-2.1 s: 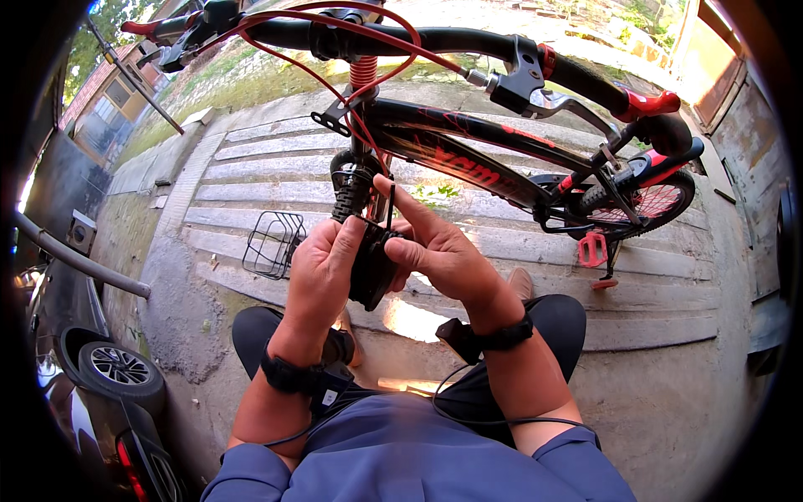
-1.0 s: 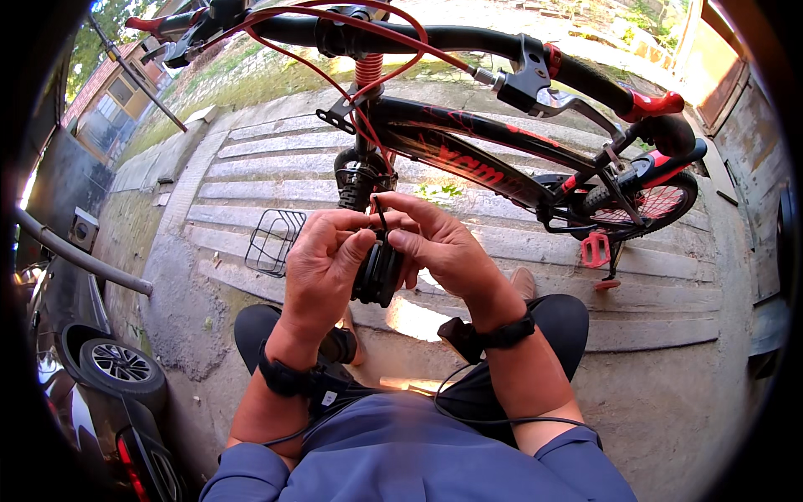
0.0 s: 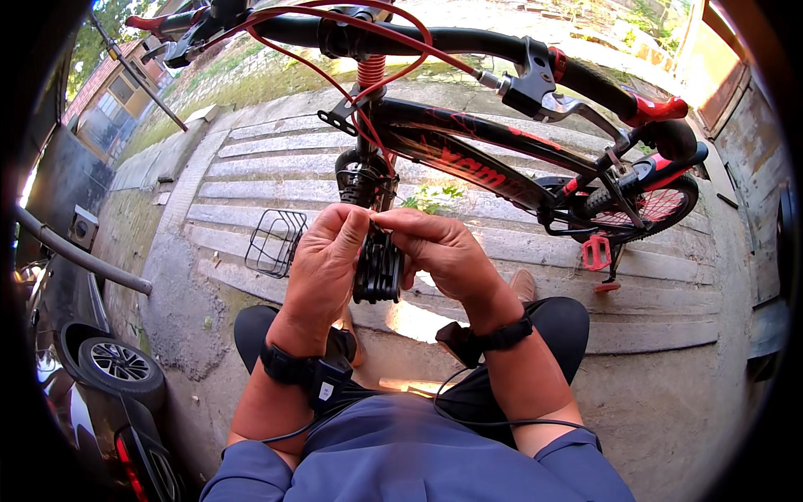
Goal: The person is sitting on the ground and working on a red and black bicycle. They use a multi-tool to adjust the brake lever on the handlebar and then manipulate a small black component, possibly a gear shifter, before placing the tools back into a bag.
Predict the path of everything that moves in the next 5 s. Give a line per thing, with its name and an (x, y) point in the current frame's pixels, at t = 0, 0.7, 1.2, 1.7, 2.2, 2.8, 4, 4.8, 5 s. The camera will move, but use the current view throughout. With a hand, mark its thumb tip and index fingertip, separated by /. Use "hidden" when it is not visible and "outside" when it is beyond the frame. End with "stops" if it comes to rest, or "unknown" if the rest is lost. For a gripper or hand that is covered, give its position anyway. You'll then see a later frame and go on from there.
black folding multi-tool: (378, 265) (381, 257) (388, 252) (393, 249) (391, 258) (397, 256) (395, 246) (396, 255) (396, 257)
left hand: (353, 209)/(371, 217) (353, 219)/(384, 223) (388, 257)/(394, 234) (378, 252)/(394, 230) (397, 260)/(397, 238) (403, 261)/(400, 232) (402, 246)/(395, 221) (388, 248)/(395, 226) (396, 256)/(400, 227)
right hand: (396, 239)/(374, 224) (405, 250)/(387, 245) (409, 217)/(407, 213) (426, 209)/(407, 215) (406, 235)/(403, 224) (446, 188)/(414, 213) (432, 213)/(405, 205) (395, 275)/(397, 232) (409, 238)/(404, 228)

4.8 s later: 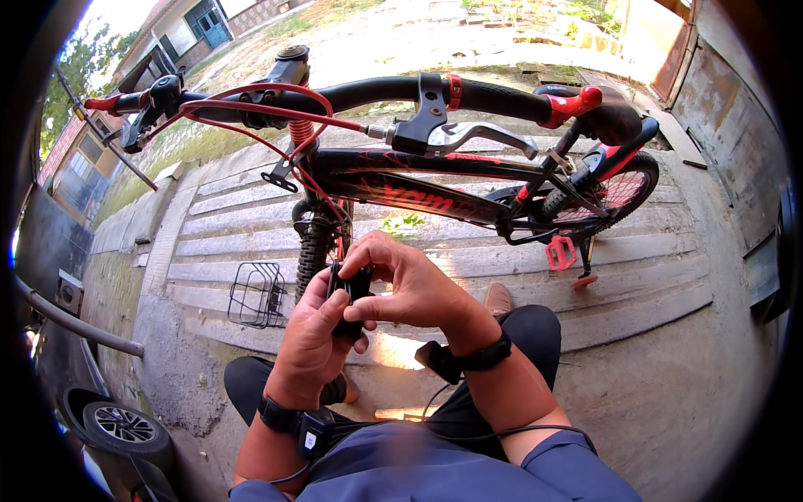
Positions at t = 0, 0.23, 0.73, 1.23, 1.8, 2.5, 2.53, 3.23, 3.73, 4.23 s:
black folding multi-tool: (349, 296) (349, 298) (280, 261) (362, 13) (400, 5) outside outside outside outside outside
left hand: (340, 291)/(347, 269) (349, 297)/(352, 269) (278, 286)/(274, 230) (329, 34)/outside (367, 21)/outside (419, 12)/outside (438, 18)/outside outside outside outside
right hand: (349, 314)/(346, 275) (356, 279)/(351, 270) (420, 210)/(388, 218) (480, 176)/(439, 177) (431, 127)/(425, 98) (439, 113)/(428, 84) (440, 113)/(428, 84) (440, 111)/(426, 84) (443, 111)/(428, 84) (436, 113)/(426, 84)

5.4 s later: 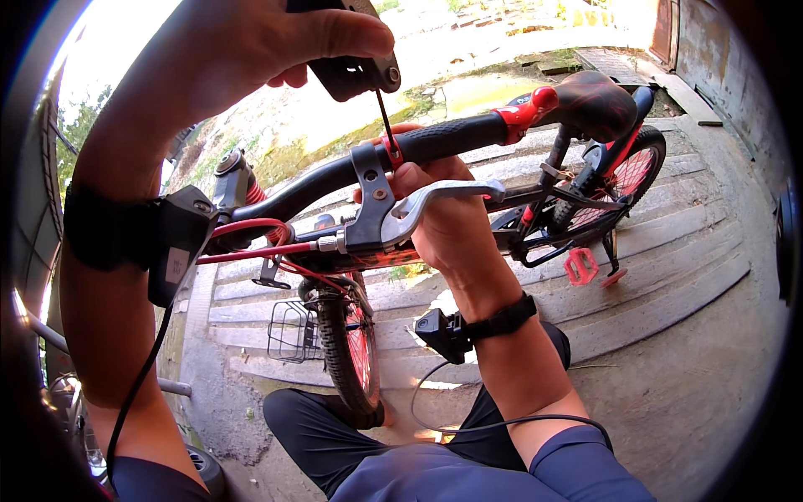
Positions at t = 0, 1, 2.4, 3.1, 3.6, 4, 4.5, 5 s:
black folding multi-tool: (346, 48) (337, 44) (360, 55) (368, 57) (350, 55) (350, 56) (335, 59) (336, 59)
left hand: (380, 41)/(352, 22) (403, 33)/outside (450, 73)/(416, 2) (378, 32)/outside (399, 6)/(376, 9) (368, 37)/(359, 3) (349, 42)/(334, 10) (296, 71)/outside
right hand: (394, 168)/(387, 132) (370, 200)/(378, 149) (366, 205)/(377, 151) stops

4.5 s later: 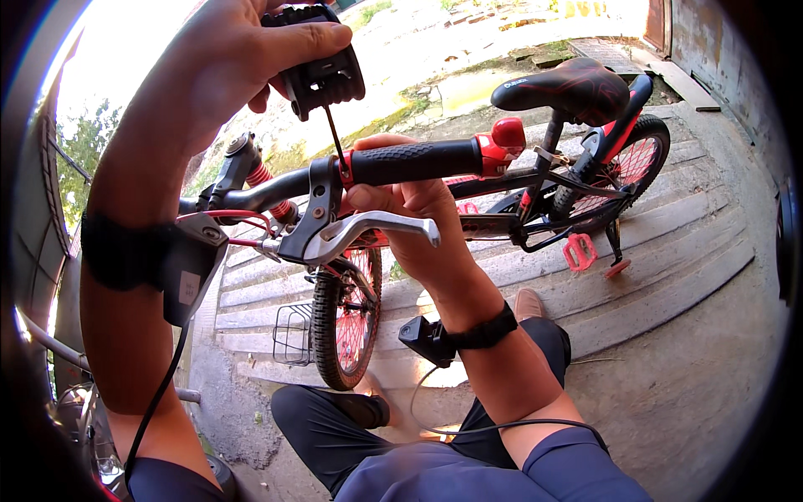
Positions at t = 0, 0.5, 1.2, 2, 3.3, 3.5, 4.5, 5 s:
black folding multi-tool: (315, 60) (313, 60) (281, 65) (309, 60) (369, 55) (347, 55) (321, 66) (281, 35)
left hand: (325, 43)/(313, 14) (271, 74)/(318, 0) (289, 51)/(284, 27) (320, 99)/(296, 28) (418, 26)/(392, 41) (391, 41)/(367, 45) outside/(337, 15) outside

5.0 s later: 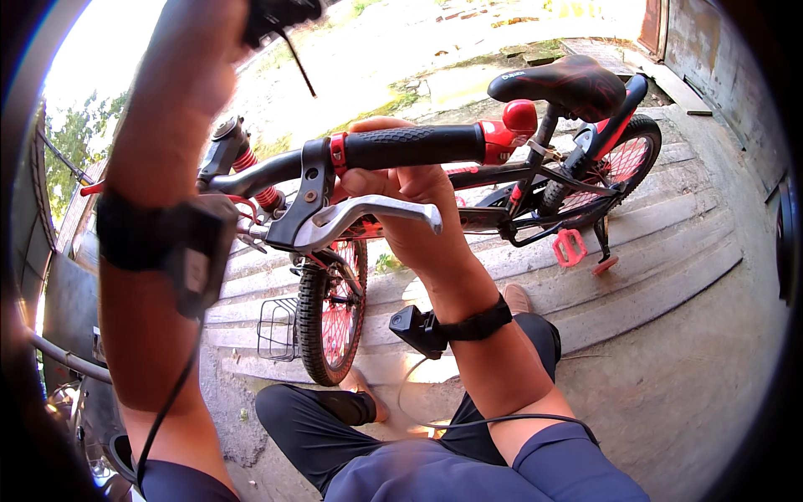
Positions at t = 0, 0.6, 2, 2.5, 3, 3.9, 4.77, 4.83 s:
black folding multi-tool: (279, 13) (160, 184) (486, 258) (479, 254) (485, 272) (372, 310) (360, 337) (360, 335)
left hand: outside (57, 180)/(129, 96) (496, 301)/(457, 242) (491, 297)/(448, 236) (490, 319)/(466, 245) (358, 339)/(343, 267) (315, 342)/(345, 265) (317, 342)/(349, 267)
right hand: (343, 185)/(354, 131) (374, 171)/(370, 139) (497, 189)/(474, 186) (502, 176)/(468, 176) (518, 185)/(485, 194) (477, 298)/(433, 288) (391, 339)/(389, 315) (386, 337)/(381, 309)

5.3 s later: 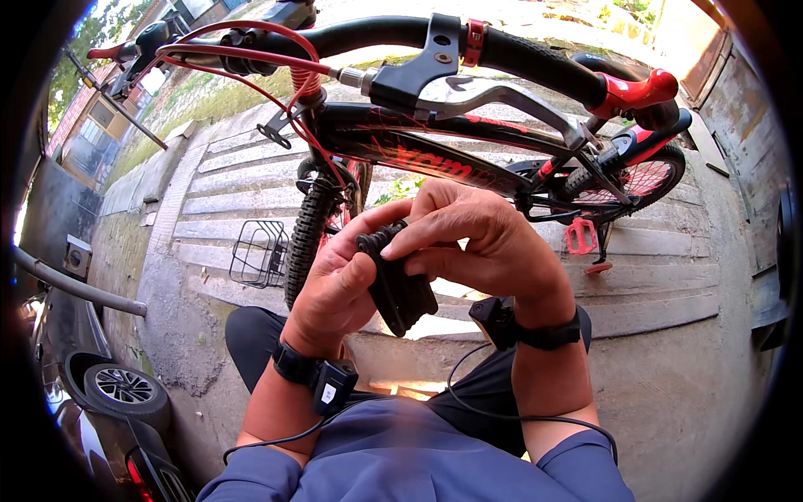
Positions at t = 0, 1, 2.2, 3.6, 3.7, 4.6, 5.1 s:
black folding multi-tool: (397, 276) (393, 274) (362, 222) (549, 192) (550, 192) (565, 191) (559, 198)
left hand: (361, 257)/(408, 202) (365, 253)/(401, 201) (311, 215)/(333, 186) (584, 227)/(548, 158) (586, 225)/(549, 156) (602, 212)/(563, 150) (597, 226)/(564, 167)
right hand: (411, 268)/(396, 254) (403, 271)/(412, 250) (418, 215)/(406, 205) (620, 128)/(617, 73) (621, 128)/(617, 73) (625, 135)/(617, 82) (627, 136)/(613, 81)

